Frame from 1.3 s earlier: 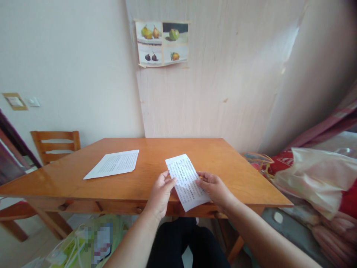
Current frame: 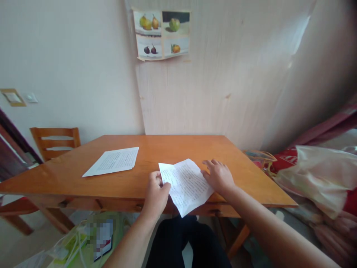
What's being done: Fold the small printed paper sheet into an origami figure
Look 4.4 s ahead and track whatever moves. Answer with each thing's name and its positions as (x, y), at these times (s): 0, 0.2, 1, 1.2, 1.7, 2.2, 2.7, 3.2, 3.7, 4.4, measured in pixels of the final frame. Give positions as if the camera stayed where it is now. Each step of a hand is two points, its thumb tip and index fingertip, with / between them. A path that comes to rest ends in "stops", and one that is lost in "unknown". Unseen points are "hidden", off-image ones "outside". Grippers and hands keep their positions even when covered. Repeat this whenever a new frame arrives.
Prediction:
small folded printed paper sheet: (186, 186) (185, 184) (189, 175) (187, 175) (188, 174) (188, 176) (190, 190) (190, 183) (187, 175) (185, 176)
left hand: (170, 184)/(164, 174) (169, 184)/(161, 172) (166, 177)/(166, 177) (165, 171)/(164, 162) (185, 183)/(193, 178) (183, 184)/(191, 181) (194, 217)/(192, 194) (185, 195)/(186, 195) (171, 194)/(176, 190) (179, 194)/(185, 187)
right hand: (203, 172)/(202, 166) (191, 181)/(189, 181) (203, 195)/(197, 186) (204, 179)/(204, 170) (204, 172)/(206, 157) (196, 190)/(195, 176) (213, 236)/(199, 192) (209, 194)/(202, 188) (189, 172)/(191, 167) (188, 174)/(187, 160)

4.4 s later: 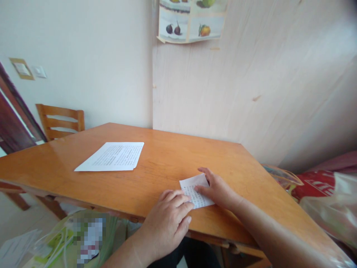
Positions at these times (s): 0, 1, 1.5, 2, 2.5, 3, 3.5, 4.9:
small folded printed paper sheet: (196, 191) (195, 191) (203, 190) (205, 189) (203, 189) (206, 189) (205, 188) (204, 191)
left hand: (189, 218)/(198, 210) (188, 216)/(195, 211) (193, 190)/(194, 185) (201, 194)/(199, 190) (200, 194)/(201, 183) (202, 199)/(200, 183) (201, 200)/(199, 179) (192, 175)/(187, 167)
right hand: (199, 187)/(199, 169) (196, 190)/(190, 184) (211, 195)/(210, 190) (211, 193)/(212, 190) (205, 195)/(201, 180) (215, 185)/(210, 174) (215, 183)/(211, 176) (206, 199)/(195, 189)

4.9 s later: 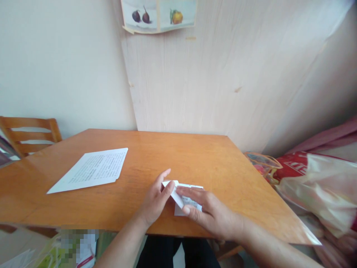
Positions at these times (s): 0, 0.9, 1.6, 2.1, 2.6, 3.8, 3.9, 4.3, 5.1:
small folded printed paper sheet: (185, 197) (174, 198) (175, 198) (183, 199) (183, 199) (182, 200) (181, 200) (178, 201) (179, 198)
left hand: (173, 182)/(171, 172) (155, 186)/(159, 173) (171, 192)/(175, 188) (178, 200)/(180, 190) (181, 203)/(180, 189) (182, 204)/(181, 188) (182, 203)/(181, 188) (166, 188)/(171, 182) (170, 185)/(169, 179)
right hand: (184, 210)/(176, 198) (198, 208)/(191, 197) (199, 208)/(191, 199) (199, 190)/(195, 183) (197, 184)/(198, 182) (196, 193)/(195, 194) (195, 197)/(190, 193) (194, 206)/(187, 199) (199, 195)/(195, 184)

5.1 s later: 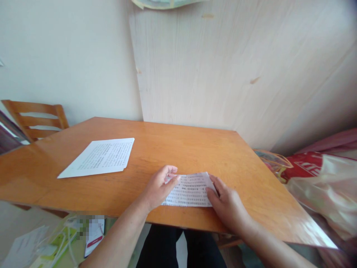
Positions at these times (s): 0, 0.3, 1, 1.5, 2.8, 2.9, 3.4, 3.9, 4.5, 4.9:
small folded printed paper sheet: (187, 191) (197, 182) (202, 178) (200, 168) (192, 177) (192, 178) (191, 179) (186, 163) (202, 187) (196, 175)
left hand: (179, 178)/(177, 171) (191, 211)/(191, 176) (192, 189)/(198, 181) (185, 171)/(188, 172) (173, 170)/(175, 167) (173, 169)/(175, 167) (172, 170)/(172, 171) (170, 158)/(169, 159) (188, 179)/(191, 178) (181, 177)/(184, 176)
right hand: (209, 189)/(204, 178) (213, 174)/(215, 163) (217, 168)/(218, 159) (224, 162)/(224, 158) (214, 176)/(209, 170) (214, 177)/(209, 171) (213, 178)/(208, 175) (214, 168)/(212, 162) (207, 178)/(200, 175) (221, 156)/(217, 157)

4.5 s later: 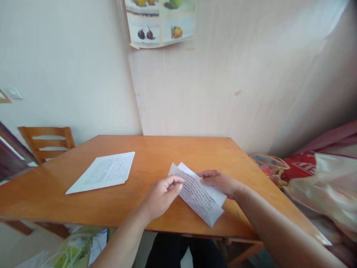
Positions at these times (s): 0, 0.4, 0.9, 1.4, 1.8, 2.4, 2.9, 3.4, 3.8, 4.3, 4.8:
small folded printed paper sheet: (197, 192) (192, 182) (193, 185) (190, 188) (191, 188) (194, 198) (192, 201) (193, 202) stops
left hand: (182, 185)/(186, 184) (178, 185)/(181, 184) (175, 192)/(175, 192) (188, 186)/(191, 179) (187, 191)/(184, 176) (184, 205)/(184, 187) (181, 210)/(186, 210) (181, 211)/(188, 208) (181, 210)/(187, 207) (183, 212)/(187, 207) (180, 209)/(186, 205)
right hand: (201, 184)/(196, 182) (213, 162)/(211, 163) (209, 185)/(205, 185) (195, 188)/(190, 179) (198, 194)/(197, 179) (205, 213)/(203, 190) (214, 237)/(206, 207) (217, 238)/(208, 215) (218, 238)/(208, 220) (220, 243)/(212, 216) (220, 243)/(210, 220)

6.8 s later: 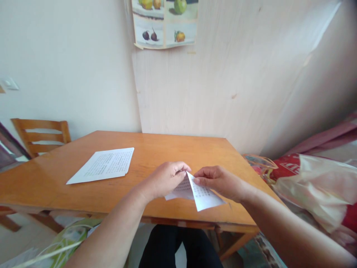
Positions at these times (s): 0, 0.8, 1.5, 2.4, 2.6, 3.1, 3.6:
small folded printed paper sheet: (193, 191) (189, 190) (180, 191) (188, 168) (187, 175) (189, 189) (189, 191)
left hand: (185, 174)/(192, 175) (190, 172)/(185, 176) (183, 172)/(179, 177) (185, 165)/(186, 170) (184, 170)/(184, 174) (186, 182)/(184, 182) (180, 184)/(183, 174)
right hand: (195, 181)/(194, 186) (193, 182)/(197, 184) (202, 183)/(203, 188) (190, 195)/(191, 187) (197, 187)/(196, 177) (201, 179)/(199, 170) (202, 188)/(200, 177)

